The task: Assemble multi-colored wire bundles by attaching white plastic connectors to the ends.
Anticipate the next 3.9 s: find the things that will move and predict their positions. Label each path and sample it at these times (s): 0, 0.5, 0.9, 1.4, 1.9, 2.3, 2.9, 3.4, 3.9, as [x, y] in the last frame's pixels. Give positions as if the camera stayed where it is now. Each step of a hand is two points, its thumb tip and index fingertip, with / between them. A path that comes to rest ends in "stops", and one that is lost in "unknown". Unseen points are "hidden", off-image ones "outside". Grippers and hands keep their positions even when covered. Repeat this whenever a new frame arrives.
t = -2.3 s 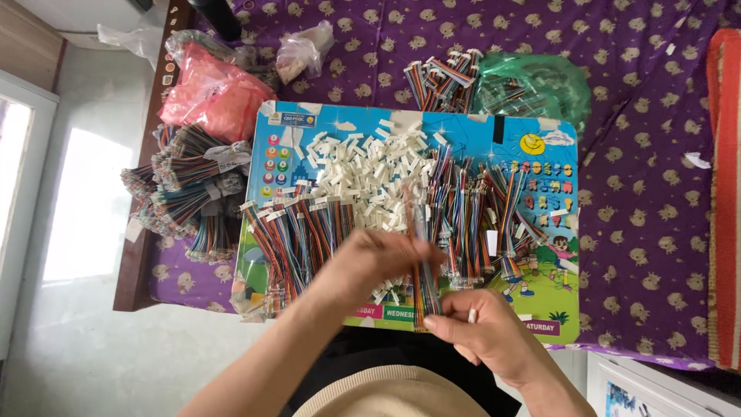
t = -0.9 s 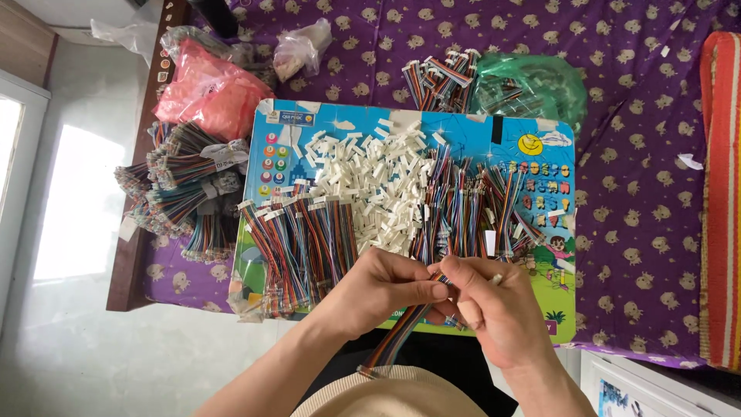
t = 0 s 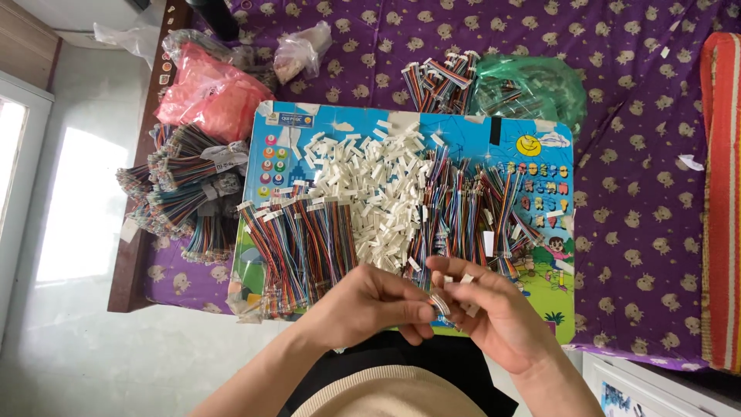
multi-colored wire bundle: [417, 310] [390, 318] [398, 317] [366, 325] [367, 324] [374, 326] [378, 322] [372, 320] [386, 322]
white plastic connector: [465, 280] [463, 292] [461, 301] [445, 309] [443, 311] [446, 318] [445, 311] [439, 300] [434, 314]
left hand: [431, 315]/[432, 326] [426, 308]/[429, 320] [432, 322]/[433, 330] [425, 326]/[421, 338] [427, 324]/[417, 337] [433, 329]/[422, 342] [432, 321]/[422, 332] [431, 308]/[416, 325] [419, 318]/[404, 340]
right hand: [448, 287]/[428, 262] [435, 307]/[423, 292] [440, 320]/[423, 283] [455, 316]/[438, 304] [451, 319]/[436, 306] [453, 324]/[442, 314] [445, 315]/[440, 312] [440, 305]/[438, 299] [433, 319]/[426, 319]

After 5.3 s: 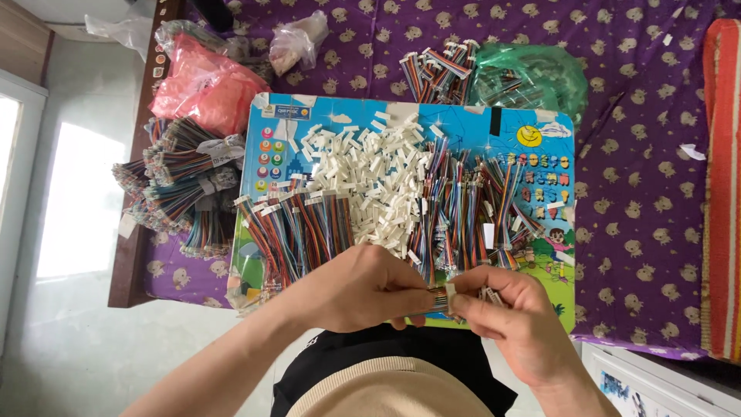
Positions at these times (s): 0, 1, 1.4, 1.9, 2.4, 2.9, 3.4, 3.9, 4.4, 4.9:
multi-colored wire bundle: [399, 308] [403, 297] [306, 243] hidden hidden hidden hidden hidden hidden hidden
multi-colored wire bundle: hidden hidden hidden [512, 220] [464, 210] [430, 240] [408, 318] [407, 325] [401, 320] [398, 321]
white plastic connector: [450, 297] [431, 290] [300, 193] hidden hidden hidden hidden hidden hidden hidden
left hand: [433, 302]/[420, 322] [422, 295]/[404, 318] [323, 219]/[299, 194] [400, 257]/[408, 246] [455, 259]/[457, 280] [442, 232]/[457, 243] [461, 277]/[453, 292] [451, 288]/[448, 299] [446, 283]/[447, 291] [448, 281]/[439, 296]
right hand: [456, 301]/[446, 294] [436, 298]/[431, 288] [528, 254]/[535, 258] [526, 243]/[523, 244] [459, 282]/[446, 283] [448, 312]/[460, 329] [469, 253]/[446, 256] [456, 255]/[438, 263] [450, 254]/[434, 262] [471, 251]/[443, 292]

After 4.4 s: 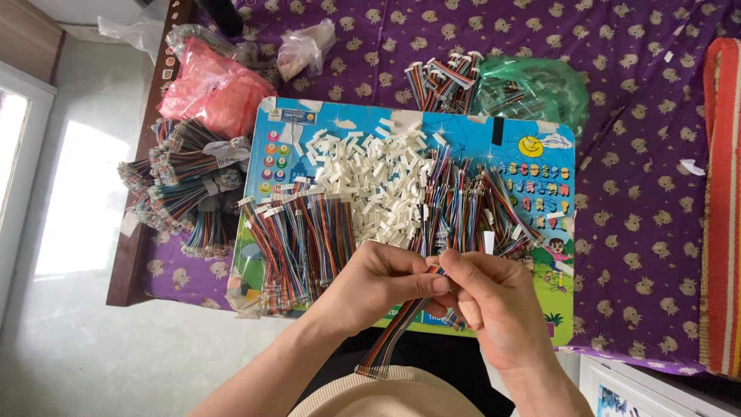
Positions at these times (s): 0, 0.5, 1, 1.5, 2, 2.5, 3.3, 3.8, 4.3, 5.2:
multi-colored wire bundle: [399, 322] [397, 323] [398, 301] [390, 310] [373, 323] [391, 329] [360, 323] [363, 322] [360, 324] [395, 297]
white plastic connector: hidden hidden hidden hidden [446, 280] [442, 291] [437, 310] [439, 312] [432, 300] [434, 289]
left hand: [445, 285]/[446, 294] [447, 284]/[438, 299] [438, 269]/[443, 282] [437, 277]/[444, 291] [422, 301]/[425, 313] [431, 331]/[434, 344] [420, 322]/[418, 336] [424, 323]/[410, 337] [421, 316]/[407, 332] [420, 300]/[401, 313]
right hand: [450, 258]/[433, 266] [470, 255]/[442, 295] [466, 248]/[462, 311] [457, 264]/[454, 300] [445, 283]/[432, 270] [434, 316]/[415, 309] [447, 316]/[430, 307] [444, 317]/[434, 307] [428, 307]/[422, 305] [437, 304]/[433, 290]

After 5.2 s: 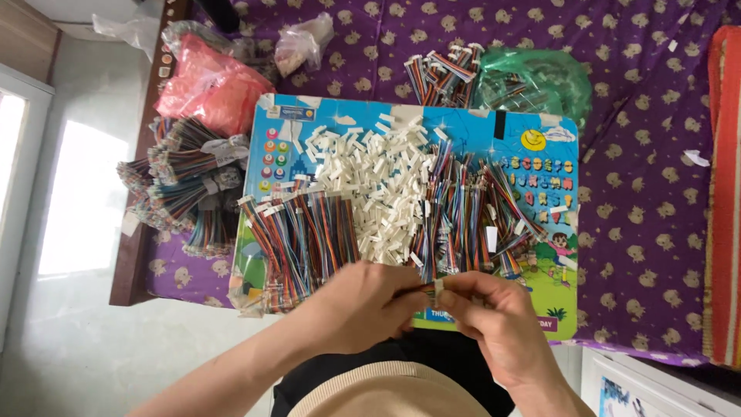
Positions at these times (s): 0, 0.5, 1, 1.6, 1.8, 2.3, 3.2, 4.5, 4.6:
multi-colored wire bundle: [399, 297] [316, 268] [311, 258] stops
multi-colored wire bundle: hidden hidden [548, 208] [449, 224] [425, 234] [417, 306] [411, 325] [384, 333] [384, 333]
white plastic connector: [439, 288] [339, 221] [334, 218] stops
left hand: [425, 298]/[405, 311] [337, 237]/[350, 241] [376, 245]/[393, 233] [473, 277]/[490, 270] [441, 240]/[438, 260] [452, 267]/[457, 275] [449, 299]/[452, 303] [432, 314]/[433, 331] [432, 316]/[432, 331]
right hand: [441, 301]/[436, 287] [502, 247]/[500, 240] [557, 240]/[551, 236] [469, 283]/[450, 294] [451, 304]/[453, 335] [494, 269]/[505, 318] [466, 256]/[457, 295] [440, 307]/[431, 282] [437, 309]/[427, 296]

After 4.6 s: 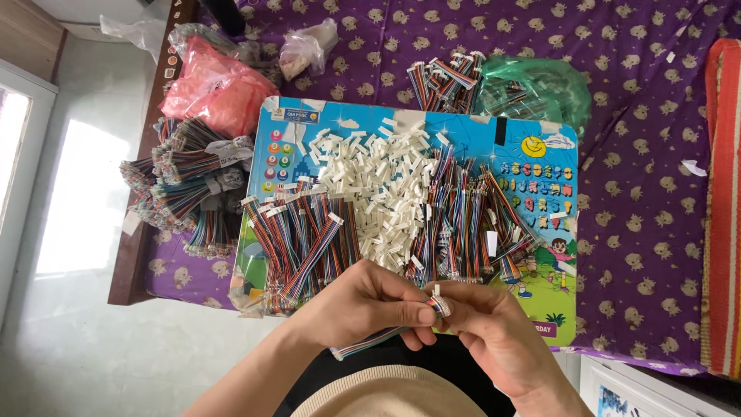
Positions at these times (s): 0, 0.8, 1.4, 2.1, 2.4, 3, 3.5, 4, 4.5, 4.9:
multi-colored wire bundle: [384, 334] [382, 334] [381, 334] [377, 329] [377, 336] [384, 329] [395, 320] [396, 304] [298, 244] [306, 241]
white plastic connector: [437, 291] [441, 303] [459, 317] [452, 314] [455, 322] [458, 308] [440, 312] [427, 302] [321, 216] [331, 202]
left hand: [433, 316]/[433, 332] [435, 328]/[437, 338] [434, 329]/[432, 341] [435, 329]/[425, 340] [436, 333]/[426, 343] [439, 320]/[423, 330] [417, 320]/[399, 341] [415, 304]/[394, 313] [316, 229]/[323, 240] [358, 238]/[359, 217]
right hand: [437, 311]/[428, 298] [448, 317]/[425, 300] [463, 321]/[440, 311] [453, 318]/[438, 310] [457, 321]/[449, 314] [443, 309]/[441, 316] [436, 318]/[426, 317] [429, 306]/[426, 297] [493, 298]/[488, 296] [451, 282]/[477, 286]

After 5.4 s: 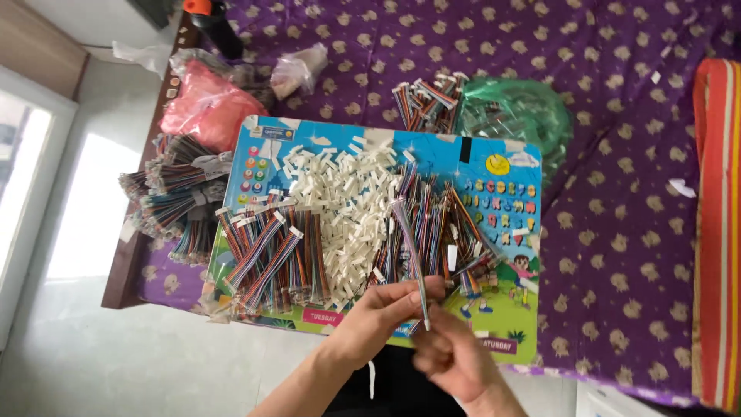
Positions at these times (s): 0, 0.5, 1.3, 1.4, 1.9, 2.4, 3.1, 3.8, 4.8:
multi-colored wire bundle: [413, 264] [445, 240] [418, 289] [416, 289] [424, 350] [419, 359] [415, 361] [401, 344] [415, 343]
left hand: [422, 297]/[440, 289] [453, 298]/[470, 302] [392, 227]/[414, 228] [401, 231]/[422, 229] [455, 309]/[455, 326] [454, 317]/[452, 333] [451, 325]/[453, 335] [439, 302]/[445, 309] [429, 348]/[435, 355]
right hand: [432, 313]/[426, 309] [452, 297]/[428, 295] [446, 335]/[459, 360] [432, 351]/[414, 366] [470, 281]/[447, 287] [455, 289]/[450, 300] [442, 285]/[425, 293] [449, 277]/[429, 292] [437, 329]/[416, 317]

